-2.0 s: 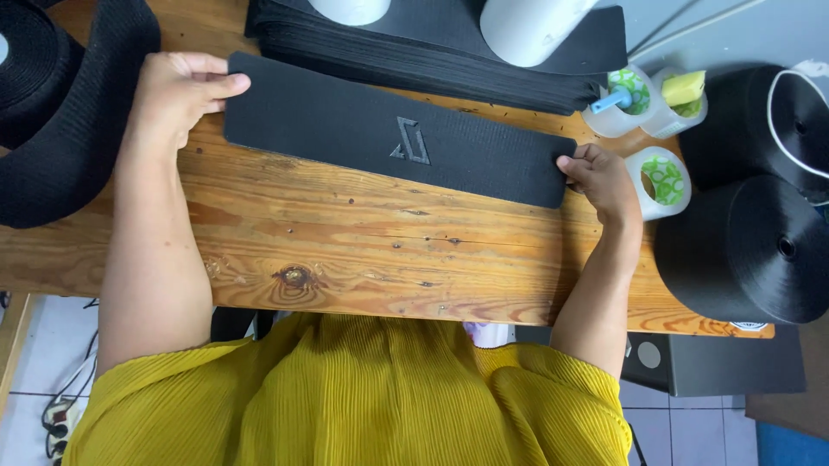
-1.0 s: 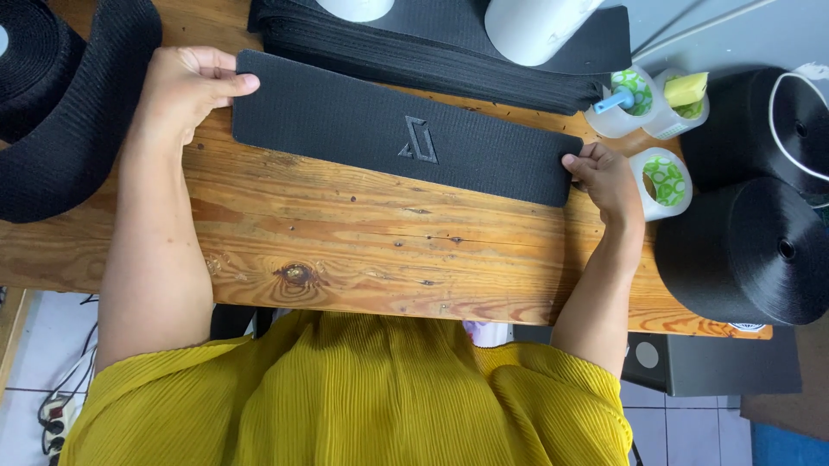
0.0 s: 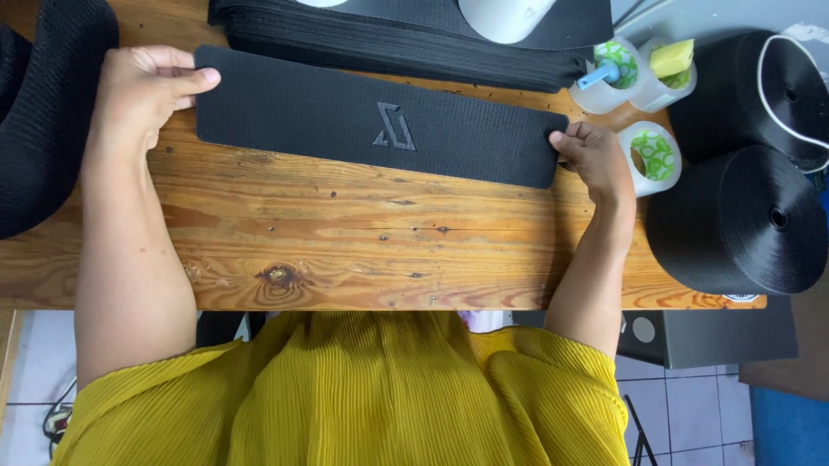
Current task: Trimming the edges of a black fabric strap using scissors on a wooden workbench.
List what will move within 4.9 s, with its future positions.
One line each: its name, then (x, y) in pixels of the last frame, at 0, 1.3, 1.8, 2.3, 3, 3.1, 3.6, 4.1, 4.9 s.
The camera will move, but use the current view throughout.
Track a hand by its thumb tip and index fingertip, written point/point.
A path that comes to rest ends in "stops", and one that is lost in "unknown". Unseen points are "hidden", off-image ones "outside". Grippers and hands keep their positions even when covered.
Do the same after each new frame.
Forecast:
black fabric strap with logo: (385, 123) (386, 129) (388, 130) (385, 129) (398, 129) (398, 129) (399, 130) (403, 136) (422, 137)
left hand: (217, 73)/(199, 64) (228, 84)/(210, 69) (229, 85)/(212, 71) (225, 81)/(208, 69) (236, 74)/(220, 71) (236, 75)/(219, 70) (236, 76)/(220, 72) (237, 83)/(219, 75) (274, 92)/(249, 88)
right hand: (552, 133)/(570, 152) (549, 138)/(560, 146) (548, 138)/(559, 145) (549, 137)/(561, 146) (555, 136)/(569, 145) (556, 136)/(569, 146) (556, 134)/(572, 148) (558, 136)/(571, 145) (575, 137)/(587, 144)

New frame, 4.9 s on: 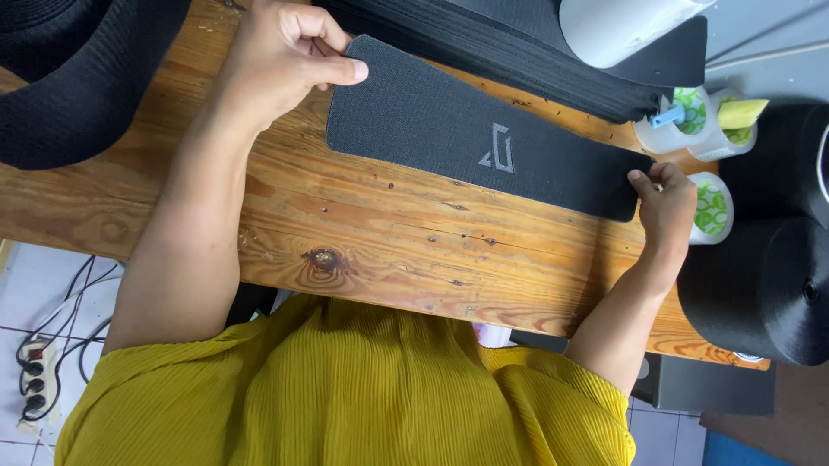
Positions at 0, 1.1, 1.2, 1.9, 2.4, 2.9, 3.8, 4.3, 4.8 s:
black fabric strap with logo: (492, 145) (490, 154) (491, 154) (477, 151) (478, 159) (485, 158) (478, 161) stops
left hand: (371, 73)/(349, 64) (402, 104)/(409, 104) (404, 109)/(419, 108) (343, 76)/(326, 64) (344, 90)/(331, 78) (339, 98)/(323, 91) (313, 96)/(319, 82) stops
right hand: (634, 173)/(644, 183) (634, 172)/(647, 183) (634, 171)/(648, 183) (623, 178)/(634, 189) (590, 131)/(598, 111) (375, 99)/(384, 102) stops

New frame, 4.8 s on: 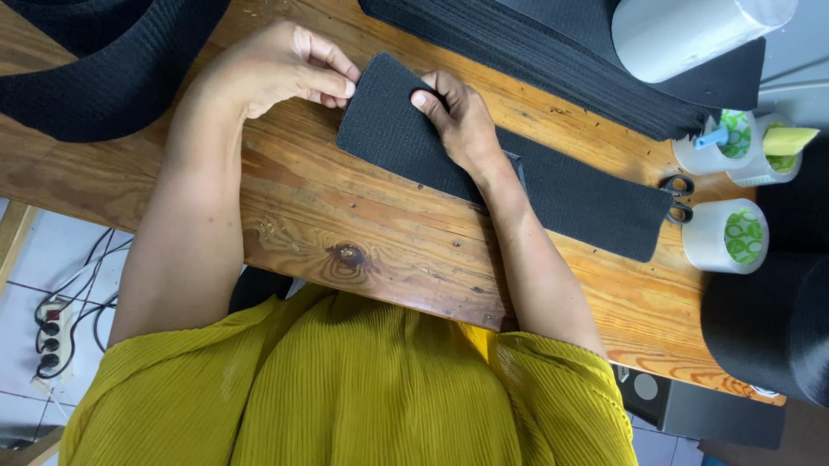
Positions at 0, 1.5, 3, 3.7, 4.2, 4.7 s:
left hand: (351, 94)/(358, 84) (350, 94)/(366, 64) (389, 103)/(373, 59) (344, 98)/(350, 94) (348, 99)/(350, 94) (359, 94)/(357, 83)

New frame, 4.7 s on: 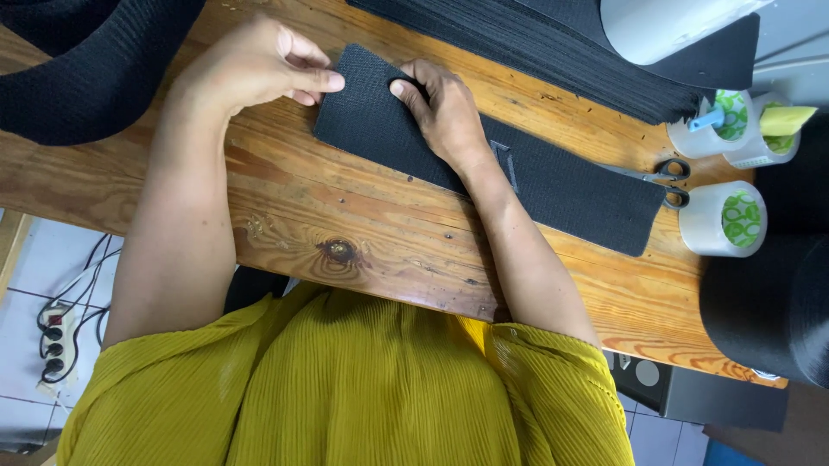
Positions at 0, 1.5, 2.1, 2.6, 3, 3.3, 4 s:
black fabric strap with logo: (497, 163) (450, 140) (464, 139) (464, 140) (452, 146) (452, 145) (490, 171)
left hand: (341, 85)/(339, 75) (335, 57)/(327, 43) (317, 50)/(308, 33) (295, 61)/(288, 45) (283, 57)/(275, 42) (284, 58)/(277, 39) (370, 93)/(354, 87)
right hand: (393, 84)/(396, 86) (548, 126)/(554, 109) (625, 201)/(630, 199) (643, 220)/(667, 203) (653, 232)/(666, 218) (652, 222)/(654, 220) (635, 241)/(640, 239)

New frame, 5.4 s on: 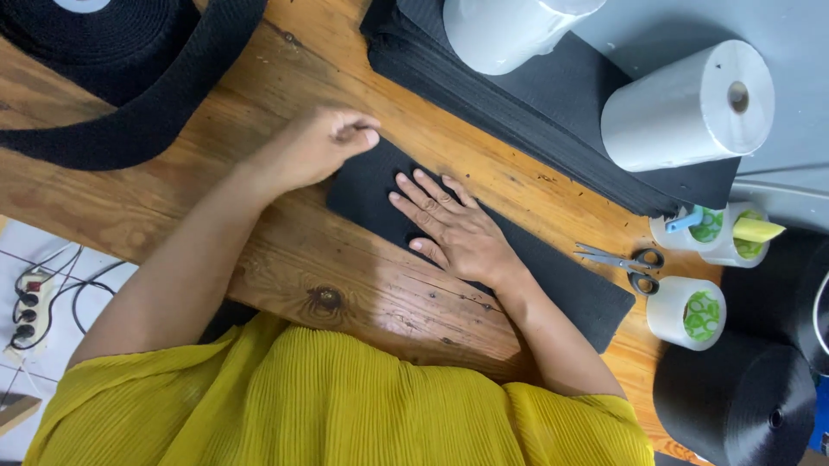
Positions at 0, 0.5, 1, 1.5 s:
left hand: (369, 138)/(376, 129) (355, 152)/(359, 153) (361, 153)/(369, 150) (376, 148)/(379, 139)

